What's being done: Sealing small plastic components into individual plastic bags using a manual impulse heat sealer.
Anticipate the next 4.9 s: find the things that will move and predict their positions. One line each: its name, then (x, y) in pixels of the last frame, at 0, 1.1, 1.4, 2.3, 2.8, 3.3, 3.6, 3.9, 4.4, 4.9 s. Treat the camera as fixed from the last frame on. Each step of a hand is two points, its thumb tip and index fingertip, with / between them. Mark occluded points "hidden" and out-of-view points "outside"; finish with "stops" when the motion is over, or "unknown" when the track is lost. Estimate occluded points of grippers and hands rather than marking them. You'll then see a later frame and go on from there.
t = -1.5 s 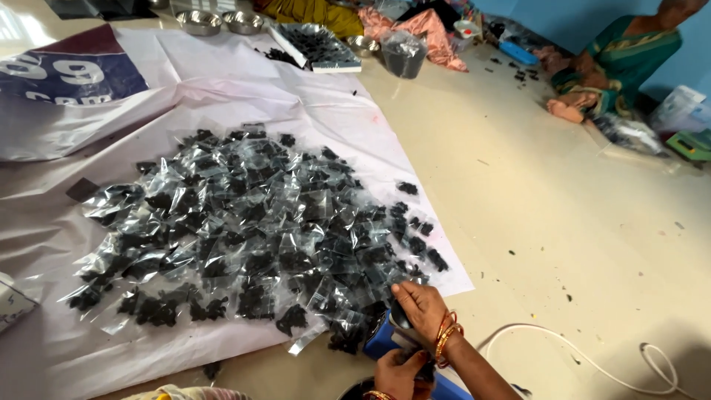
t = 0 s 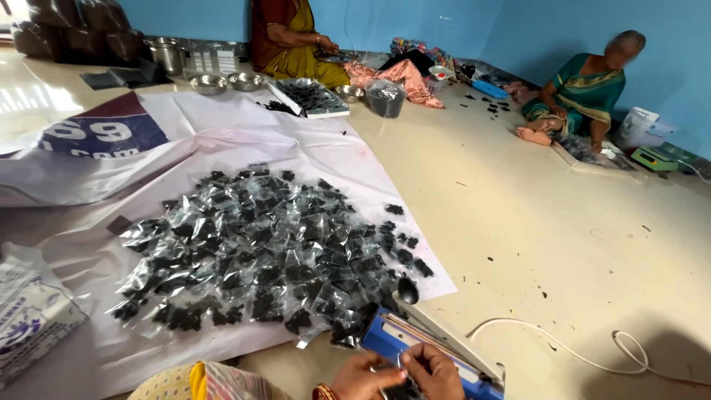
blue impulse heat sealer: (435, 347) (435, 347) (435, 347) (435, 347) (435, 347) (435, 347) (435, 347) (414, 346) (410, 352) (411, 354)
small clear bag of black parts: hidden (393, 375) (408, 360) (411, 371) (407, 363) (408, 365) (405, 362) (405, 355) (407, 353) (409, 362)
left hand: (402, 371)/(400, 368) (364, 315)/(356, 316) (401, 352)/(407, 355) (412, 361)/(413, 359) (404, 350)/(406, 349) (404, 360)/(404, 363) (403, 348)/(405, 352) (406, 341)/(406, 347) stops
right hand: (405, 357)/(406, 358) (406, 380)/(409, 370) (425, 363)/(424, 349) (424, 376)/(411, 363) (420, 361)/(422, 346) (428, 358)/(429, 355) (412, 282)/(412, 274) (383, 274)/(387, 288) (374, 284)/(383, 298) (373, 288)/(383, 299)

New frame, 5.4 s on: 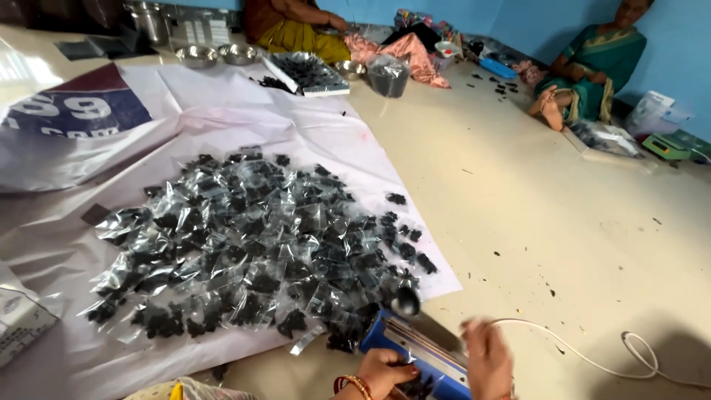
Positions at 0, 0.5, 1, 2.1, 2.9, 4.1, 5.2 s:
blue impulse heat sealer: (429, 351) (429, 351) (429, 351) (419, 346) (412, 357) (415, 362) (437, 353)
small clear bag of black parts: (418, 380) outside (263, 283) hidden hidden hidden hidden
small clear bag of black parts: hidden hidden hidden (397, 370) (404, 367) (406, 368) (383, 399)
left hand: (417, 369)/(414, 368) (390, 369)/(384, 370) (286, 289)/(264, 279) (405, 367)/(406, 361) (412, 351)/(412, 346) (409, 350)/(409, 356) (389, 366)/(382, 366)
right hand: (464, 323)/(459, 321) (400, 383)/(402, 383) outside (412, 294)/(409, 284) (384, 292)/(390, 300) (380, 296)/(390, 306) (396, 370)/(400, 374)

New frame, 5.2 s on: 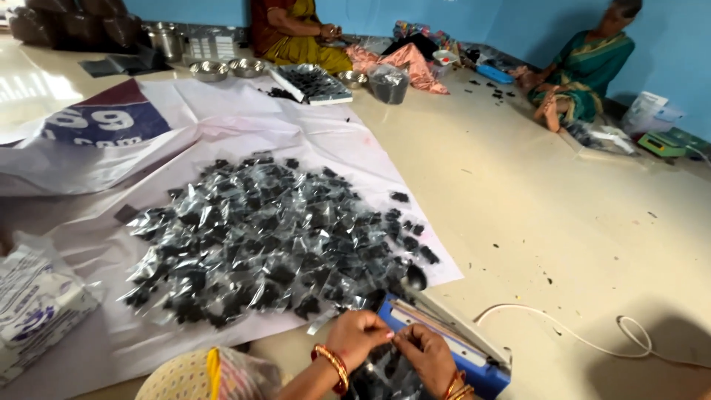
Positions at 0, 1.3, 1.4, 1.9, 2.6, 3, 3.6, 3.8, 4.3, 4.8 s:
blue impulse heat sealer: (444, 337) (444, 337) (444, 337) (444, 337) (444, 337) (444, 337) (444, 337) (412, 318) (409, 329) (413, 332)
small clear bag of black parts: hidden (395, 343) (401, 355) (403, 367) (402, 353) (402, 348) (406, 346) (407, 345) (411, 343) (407, 350)
left hand: (390, 333)/(384, 334) (380, 330)/(381, 332) (396, 351)/(400, 350) (402, 350)/(404, 352) (403, 351)/(403, 348) (403, 345)/(403, 343) (405, 342)/(406, 343) (407, 332)/(408, 335) stops
right hand: (397, 340)/(400, 344) (419, 339)/(416, 336) (420, 340)/(421, 330) (411, 365)/(407, 359) (415, 356)/(413, 353) (418, 346)/(421, 341) (445, 304)/(449, 300) (407, 264)/(403, 258) (378, 271)/(389, 280) (374, 272)/(383, 281)

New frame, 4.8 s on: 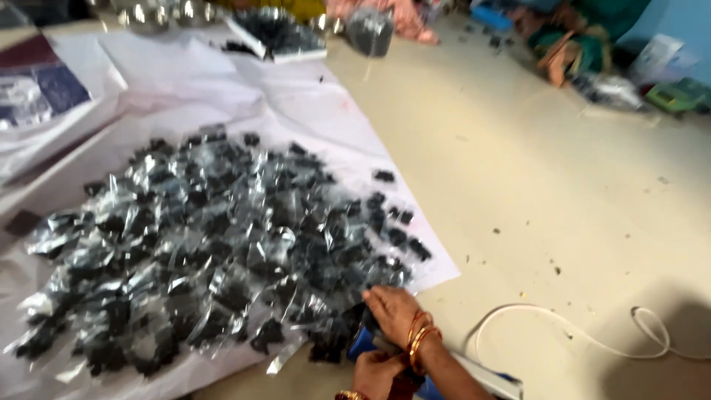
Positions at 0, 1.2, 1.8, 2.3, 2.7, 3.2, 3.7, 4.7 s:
blue impulse heat sealer: (416, 368) (436, 364) (436, 364) (436, 364) (436, 364) (436, 364) (436, 364) (415, 365)
small clear bag of black parts: (408, 380) (300, 324) hidden hidden hidden hidden hidden hidden
small clear bag of black parts: hidden hidden outside outside (385, 396) (392, 382) (403, 366) (405, 369)
left hand: (408, 354)/(409, 362) (282, 313)/(282, 305) outside/(385, 393) (383, 396)/(385, 395) (382, 368)/(389, 373) (379, 367)/(379, 380) (399, 358)/(401, 360) (403, 351)/(404, 361)
right hand: (366, 293)/(377, 303) outside outside/(403, 392) outside (405, 384)/(420, 365) (415, 369)/(416, 370) (438, 314)/(436, 303) (372, 295)/(384, 306)

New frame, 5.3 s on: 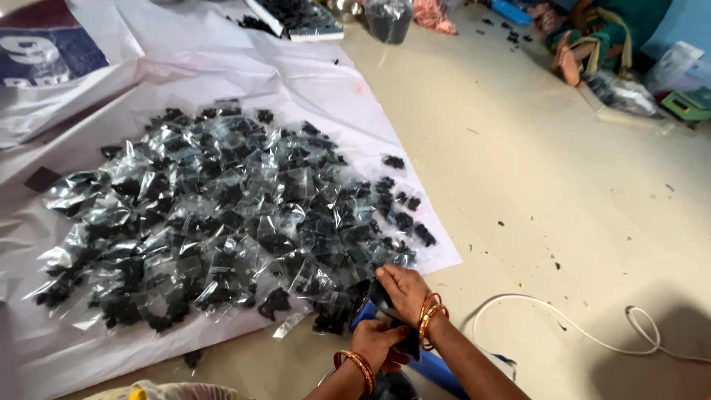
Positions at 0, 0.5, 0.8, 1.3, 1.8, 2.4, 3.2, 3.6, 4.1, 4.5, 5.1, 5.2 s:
blue impulse heat sealer: (422, 344) (438, 335) (438, 335) (438, 335) (438, 335) (438, 335) (438, 335) (409, 336) (406, 343) (410, 346) (414, 345) (428, 350)
small clear bag of black parts: (407, 342) (416, 356) (378, 386) (210, 244) hidden hidden hidden hidden hidden hidden hidden hidden
small clear bag of black parts: hidden hidden hidden (360, 384) (400, 385) (394, 371) (394, 346) (399, 344) (400, 345) stops
left hand: (405, 327)/(406, 336) (412, 359)/(409, 359) (389, 353)/(381, 352) (251, 254)/(223, 237) (384, 393)/(391, 377) (394, 377)/(393, 372) (398, 355)/(395, 350) (402, 338)/(400, 336) (403, 327)/(402, 330) (401, 328)/(401, 333) (398, 331)/(396, 334) (398, 336)/(394, 339)
right hand: (379, 271)/(390, 281) (439, 333)/(442, 326) (395, 351)/(396, 352) (358, 393)/(363, 375) (417, 348)/(416, 339) (409, 375)/(411, 373) (428, 343)/(438, 323) (395, 272)/(392, 268) (379, 272)/(384, 282) (376, 273)/(384, 282) (396, 272)/(399, 276) (431, 268)/(433, 267)

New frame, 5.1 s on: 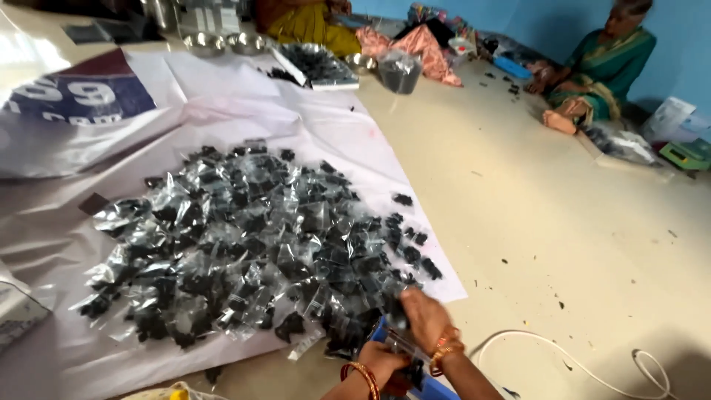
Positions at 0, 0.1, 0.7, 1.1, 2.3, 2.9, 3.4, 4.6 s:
small clear bag of black parts: (411, 371) (412, 373) (379, 393) (252, 265) hidden hidden hidden hidden
small clear bag of black parts: hidden hidden hidden outside (401, 372) (413, 364) (413, 362) (408, 369)
left hand: (410, 355)/(408, 358) (410, 359)/(406, 362) (382, 358)/(375, 356) (300, 279)/(262, 251) (406, 366)/(402, 363) (414, 354)/(410, 355) (414, 350)/(409, 354) (407, 361)/(404, 361)
right hand: (409, 294)/(412, 299) (442, 291)/(443, 290) (391, 363)/(393, 369) outside (455, 332)/(457, 327) (403, 292)/(409, 302) (394, 294)/(403, 302) (457, 310)/(455, 304)

